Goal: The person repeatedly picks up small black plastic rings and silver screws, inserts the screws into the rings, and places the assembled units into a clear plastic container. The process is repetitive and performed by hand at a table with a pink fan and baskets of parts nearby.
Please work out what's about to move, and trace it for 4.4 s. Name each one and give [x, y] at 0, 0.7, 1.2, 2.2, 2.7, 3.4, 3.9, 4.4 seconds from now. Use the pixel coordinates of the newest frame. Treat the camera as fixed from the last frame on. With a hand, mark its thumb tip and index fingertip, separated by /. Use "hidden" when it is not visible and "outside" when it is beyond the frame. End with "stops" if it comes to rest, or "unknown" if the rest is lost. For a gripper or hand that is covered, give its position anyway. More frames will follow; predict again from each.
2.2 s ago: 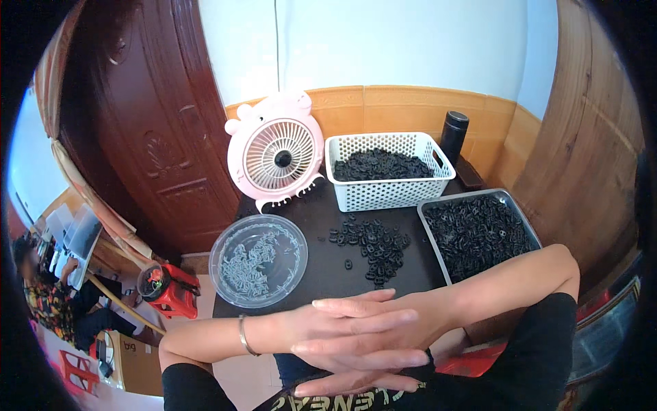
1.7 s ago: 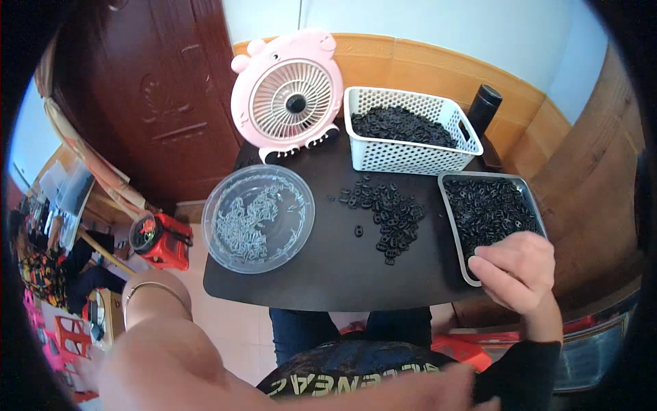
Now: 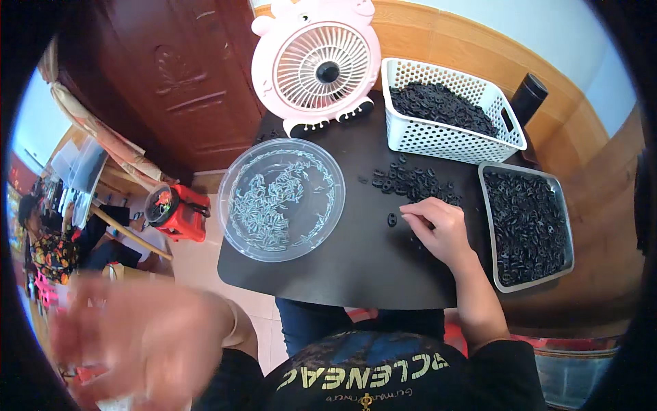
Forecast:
small black plastic ring: [362, 180] [362, 180] [362, 179] [398, 183] [397, 192] stops
small silver screw: hidden hidden hidden [388, 185] [389, 192] [392, 195] stops
left hand: outside/[102, 367] [314, 195]/[316, 191] [314, 191]/[312, 187] [382, 183]/[382, 176] [381, 192]/[381, 181] [387, 198]/[383, 184] [384, 192]/[387, 196] [388, 197]/[388, 198]
right hand: [408, 217]/[408, 211] [406, 217]/[406, 211] [373, 179]/[371, 173] [407, 188]/[405, 181] [402, 201]/[402, 188] [399, 203]/[400, 195] stops

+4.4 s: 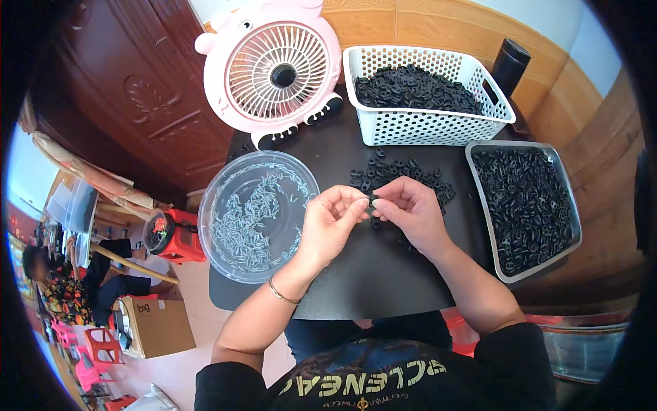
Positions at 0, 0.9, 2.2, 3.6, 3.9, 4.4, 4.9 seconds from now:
small black plastic ring: [373, 198] [381, 184] [380, 187] [385, 182] [381, 184] stops
small black plastic ring: hidden hidden hidden hidden [358, 201] [370, 190] [360, 187]
left hand: [365, 200]/[366, 201] [297, 187]/[297, 178] [294, 200]/[295, 193] [358, 215]/[356, 201] [354, 206]/[356, 194] [365, 192]/[369, 182] [354, 186]/[352, 178]
right hand: [379, 204]/[378, 196] [388, 190]/[381, 179] [387, 189]/[383, 185] [391, 184]/[388, 179] [389, 188]/[384, 181] [389, 189]/[380, 177] [386, 193]/[380, 178]

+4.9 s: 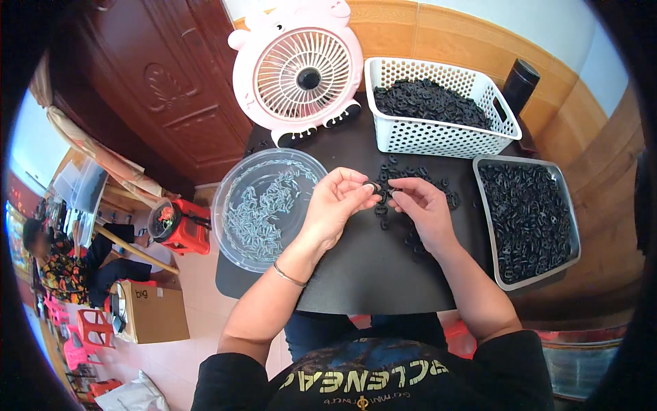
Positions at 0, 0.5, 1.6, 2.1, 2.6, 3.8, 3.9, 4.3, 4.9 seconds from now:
small black plastic ring: [391, 190] [390, 193] [390, 195] [390, 200] [389, 197] [390, 211] [390, 208] [383, 207] [397, 197]
small black plastic ring: [374, 188] [375, 193] [384, 196] [385, 201] [385, 197] [386, 211] [386, 209] [380, 207] [395, 197]
left hand: [368, 187]/[367, 180] [369, 189]/[373, 182] [382, 205]/[386, 186] [383, 208]/[387, 193] [381, 203]/[387, 186] [381, 210]/[382, 187] [376, 205]/[377, 184] [302, 189]/[308, 184] [307, 190]/[306, 187]
right hand: [397, 196]/[392, 182] [396, 198]/[393, 189] [395, 201]/[394, 193] [394, 203]/[395, 199] [390, 206]/[391, 193] [383, 222]/[382, 203] [384, 220]/[384, 199] [382, 216]/[381, 198] [390, 207]/[393, 190]

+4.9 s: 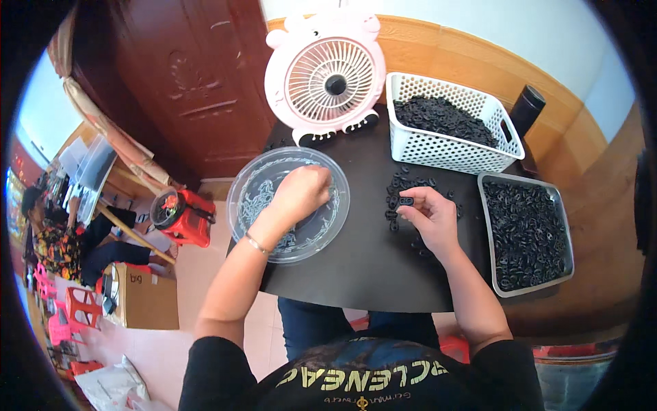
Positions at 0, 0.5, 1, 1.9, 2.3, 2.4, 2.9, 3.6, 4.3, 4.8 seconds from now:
small black plastic ring: [407, 201] [457, 97] hidden hidden hidden hidden hidden hidden hidden hidden
small black plastic ring: [404, 201] [456, 96] hidden hidden hidden hidden hidden hidden hidden hidden
small black plastic ring: hidden hidden hidden hidden [386, 227] [386, 227] [382, 227] [402, 193] stops
small silver screw: hidden [333, 159] [334, 168] hidden hidden hidden hidden [392, 192] stops
left hand: [321, 189]/[321, 186] [331, 160]/[332, 154] [331, 168]/[331, 162] [353, 180]/[358, 173] [373, 208]/[378, 200] [371, 203]/[377, 197] [362, 192]/[368, 182] [388, 192]/[389, 184] [391, 204]/[390, 193] [388, 195]/[390, 197]
right hand: [399, 210]/[403, 195] [447, 98]/[461, 78] [390, 199]/[386, 196] [395, 220]/[392, 210] [399, 210]/[397, 204] [399, 214]/[398, 208] [391, 232]/[390, 226] [412, 197]/[407, 190] [404, 206]/[401, 198] [407, 202]/[404, 195]

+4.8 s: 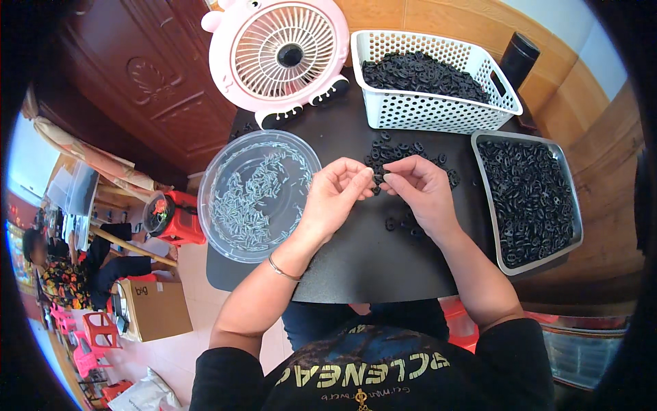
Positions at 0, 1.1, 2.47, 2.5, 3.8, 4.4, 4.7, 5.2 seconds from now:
small black plastic ring: [383, 173] [394, 162] [385, 175] [385, 176] [383, 176] [382, 178] stops
left hand: [368, 171]/[371, 173] [377, 189]/[376, 168] [370, 179]/[375, 164] stops
right hand: [391, 177]/[388, 169] [401, 167]/[395, 159] [393, 182]/[391, 170] [393, 182]/[391, 170] [390, 184]/[390, 173] [386, 189]/[388, 171] [381, 197]/[381, 173] [381, 198]/[379, 170]

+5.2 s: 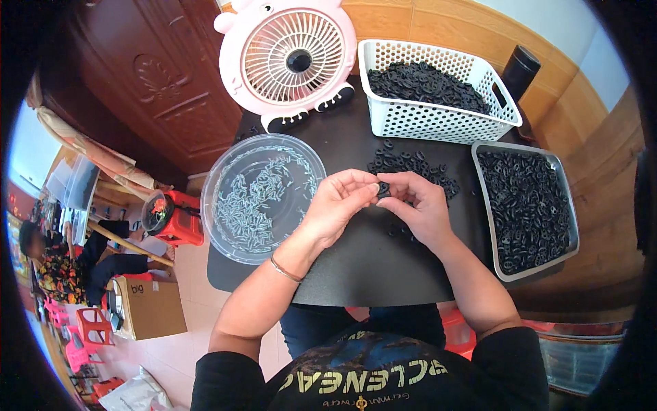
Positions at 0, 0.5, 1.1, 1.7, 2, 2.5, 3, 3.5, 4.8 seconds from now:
small black plastic ring: [384, 189] [382, 190] [382, 188] [381, 188] [382, 197] [386, 197] [389, 178] [426, 67] hidden
small black plastic ring: [381, 189] [379, 190] [379, 187] [379, 188] [380, 197] [384, 198] [387, 179] [423, 67] hidden
left hand: [374, 186]/[376, 183] [371, 188]/[373, 183] [371, 185]/[372, 180] [370, 188]/[370, 180] [372, 195]/[367, 177] [377, 197]/[373, 179] [293, 189]/[295, 182] [299, 179]/[297, 176] [326, 148]/[334, 169]
right hand: [383, 204]/[381, 176] [385, 202]/[381, 177] [386, 194]/[392, 190] [381, 202]/[380, 180] [382, 210]/[378, 187] [385, 207]/[384, 189] [389, 188]/[390, 170] [430, 79]/[436, 53] [383, 170]/[381, 168]

